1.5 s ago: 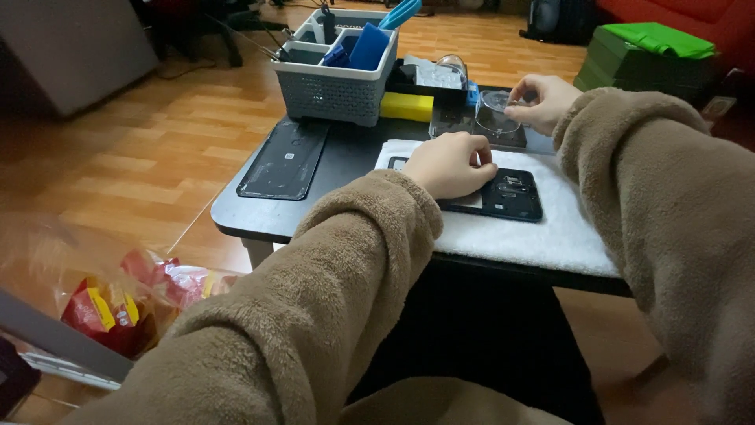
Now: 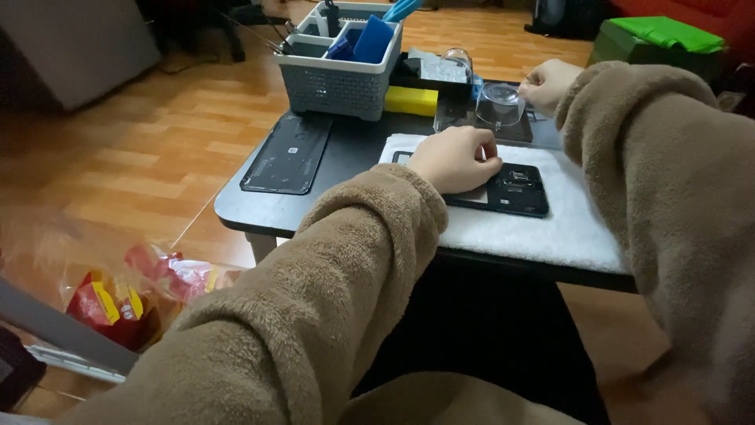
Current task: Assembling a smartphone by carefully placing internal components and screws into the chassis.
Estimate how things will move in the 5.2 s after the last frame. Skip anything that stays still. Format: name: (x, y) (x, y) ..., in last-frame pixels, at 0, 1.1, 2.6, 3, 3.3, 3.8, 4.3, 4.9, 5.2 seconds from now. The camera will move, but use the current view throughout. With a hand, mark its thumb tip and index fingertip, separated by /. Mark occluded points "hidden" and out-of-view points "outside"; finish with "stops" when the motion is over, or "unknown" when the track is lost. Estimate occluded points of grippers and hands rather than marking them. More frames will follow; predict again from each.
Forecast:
small silver screwdriver: (527, 79) (516, 136) (529, 144) (530, 143) (528, 145) (532, 133) (533, 126) (539, 121) (555, 134)
left hand: (501, 161)/(494, 165) (502, 147)/(507, 147) (504, 156)/(509, 155) (503, 156)/(510, 155) (502, 157)/(509, 155) (502, 154)/(509, 154) (502, 141)/(508, 139) (506, 147)/(505, 146) (516, 163)/(507, 158)
right hand: (517, 89)/(524, 103) (528, 138)/(522, 131) (530, 124)/(522, 142) (529, 122)/(521, 140) (527, 127)/(519, 141) (518, 127)/(526, 133) (525, 119)/(518, 127) (523, 114)/(516, 125) (529, 137)/(524, 145)

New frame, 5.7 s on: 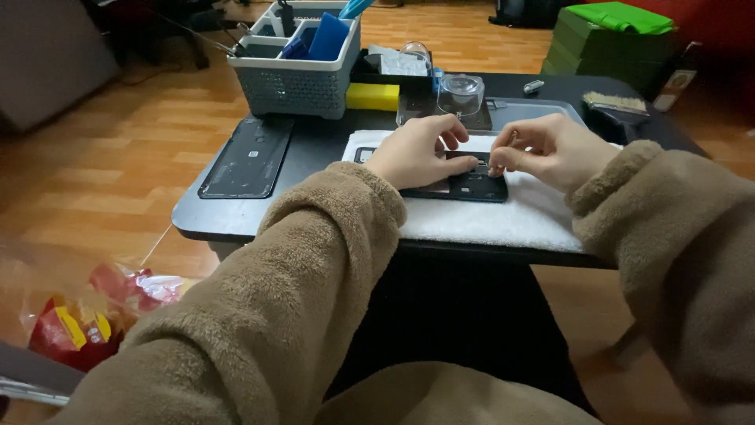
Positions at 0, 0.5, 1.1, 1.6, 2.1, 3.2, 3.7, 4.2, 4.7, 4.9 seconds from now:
small silver screwdriver: (507, 146) (507, 150) (501, 160) (498, 161) (499, 161) (498, 161) (498, 164) (508, 150) (520, 135) (528, 135)
left hand: (473, 163)/(468, 142) (474, 163)/(467, 144) (473, 162)/(466, 145) (473, 164)/(466, 148) (470, 164)/(466, 148) (470, 162)/(466, 150) (471, 163)/(466, 149) (470, 163)/(465, 149) (448, 186)/(437, 153) (448, 183)/(431, 163)
right hand: (491, 157)/(488, 164) (492, 158)/(487, 165) (482, 130)/(504, 165) (474, 127)/(503, 168) (472, 136)/(498, 169) (489, 142)/(480, 148) (488, 146)/(506, 164) (483, 162)/(504, 154) (510, 115)/(529, 164) (520, 115)/(530, 163)

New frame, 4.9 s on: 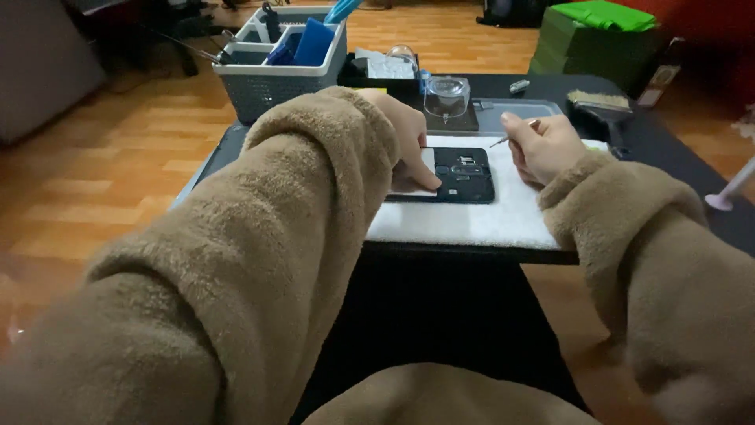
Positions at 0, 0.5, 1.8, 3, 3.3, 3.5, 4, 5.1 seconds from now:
opened black smartphone chassis: (425, 175) (441, 150) (389, 144) (421, 165) (426, 175) stops
small silver screwdriver: (512, 136) (533, 121) hidden (490, 98) (487, 86) (486, 78) (461, 86) (466, 80)
left hand: (434, 186)/(418, 167) (421, 152)/(445, 153) (391, 101)/(404, 109) (425, 125)/(438, 130) (435, 140)/(445, 132) (438, 137)/(436, 144) (433, 142)/(436, 150) (436, 142)/(438, 150)
right hand: (504, 117)/(515, 164) (527, 105)/(533, 153) (468, 173)/(466, 177) (482, 112)/(486, 111) (467, 127)/(472, 123) (472, 94)/(468, 92) (453, 103)/(452, 95) (458, 88)/(461, 84)

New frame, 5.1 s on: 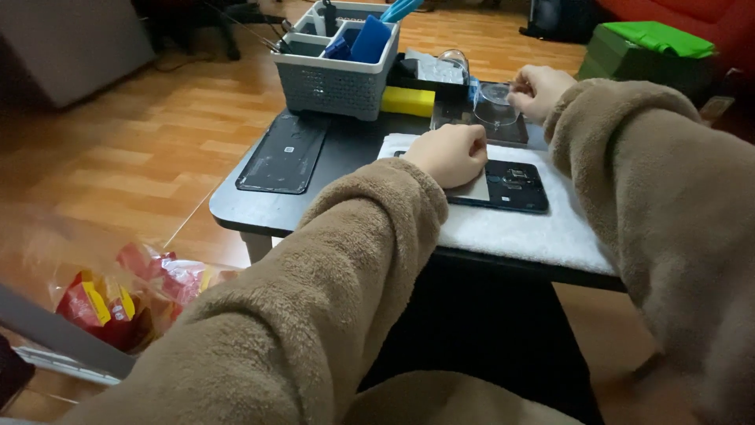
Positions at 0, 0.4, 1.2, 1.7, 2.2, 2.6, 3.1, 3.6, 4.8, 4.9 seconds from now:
small silver screwdriver: (518, 91) (504, 116) (498, 129) (514, 112) (513, 113) (505, 124) (514, 115) (512, 116) (544, 164) (542, 163)
left hand: (485, 151)/(484, 159) (487, 140)/(491, 130) (480, 128)/(486, 119) (484, 131)/(490, 123) (485, 133)/(491, 124) (487, 136)/(495, 126) (488, 134)/(493, 124) (486, 133)/(490, 123) (495, 136)/(490, 133) (494, 144)/(489, 138)
right hand: (508, 98)/(511, 95) (489, 131)/(488, 134) (511, 134)/(493, 132) (508, 99)/(503, 112) (511, 93)/(502, 117) (504, 96)/(498, 122) (518, 92)/(505, 119) (513, 96)/(506, 125) (543, 140)/(542, 162) (542, 139)/(537, 162)

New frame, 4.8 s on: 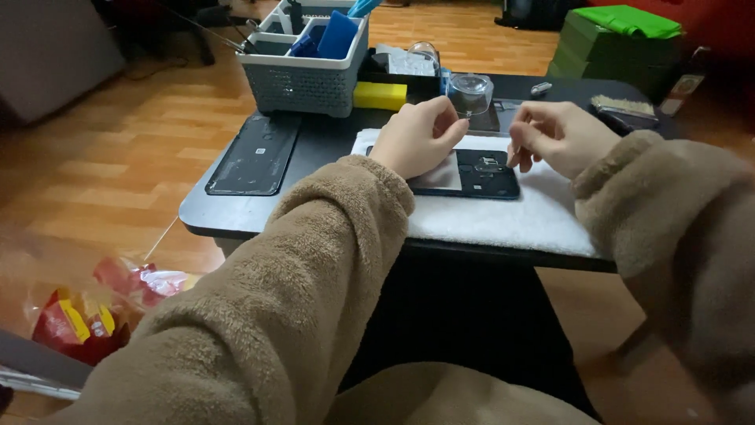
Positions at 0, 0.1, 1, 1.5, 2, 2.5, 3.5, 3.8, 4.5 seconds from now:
small silver screwdriver: (516, 151) (514, 151) (516, 149) (509, 144) (502, 154) (509, 148) hidden hidden (502, 158)
left hand: (466, 126)/(461, 124) (466, 134)/(462, 129) (464, 143)/(463, 138) stops
right hand: (513, 128)/(514, 150) (512, 127)/(509, 150) (505, 140)/(504, 157) (501, 149)/(501, 163) (507, 164)/(508, 174) (503, 160)/(509, 166) (492, 160)/(523, 171) (490, 154)/(505, 159) (503, 155)/(506, 153)

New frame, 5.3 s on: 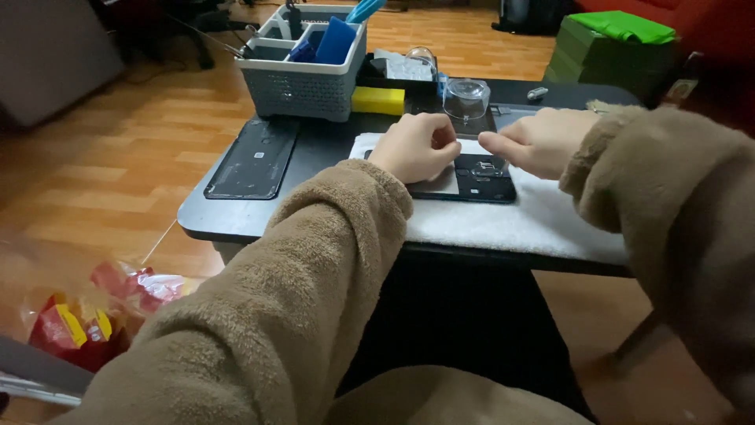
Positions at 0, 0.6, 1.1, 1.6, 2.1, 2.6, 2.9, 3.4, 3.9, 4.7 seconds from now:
opened black smartphone chassis: (445, 181) (445, 181) (445, 181) (446, 175) (445, 134) (465, 145) (457, 160) (429, 118) (397, 179) (424, 133)
small silver screwdriver: (504, 162) (505, 150) (504, 150) (526, 133) (534, 128) (535, 134) (531, 135) (521, 145) (510, 157) (491, 177)
left hand: (460, 148)/(459, 145) (461, 149)/(459, 146) (463, 150)/(460, 147) (461, 187)/(446, 168) (458, 133)/(479, 111) (456, 148)/(478, 142) (453, 161)/(481, 155) (461, 75)/(459, 68) (433, 151)/(431, 146) (428, 101)/(447, 123)
right hand: (483, 134)/(513, 164) (493, 161)/(501, 166) (489, 156)/(505, 171) (529, 113)/(529, 156) (543, 102)/(549, 155) (540, 110)/(536, 159) (535, 116)/(532, 156) (500, 155)/(497, 151) (494, 191)/(483, 186) (491, 190)/(494, 190)

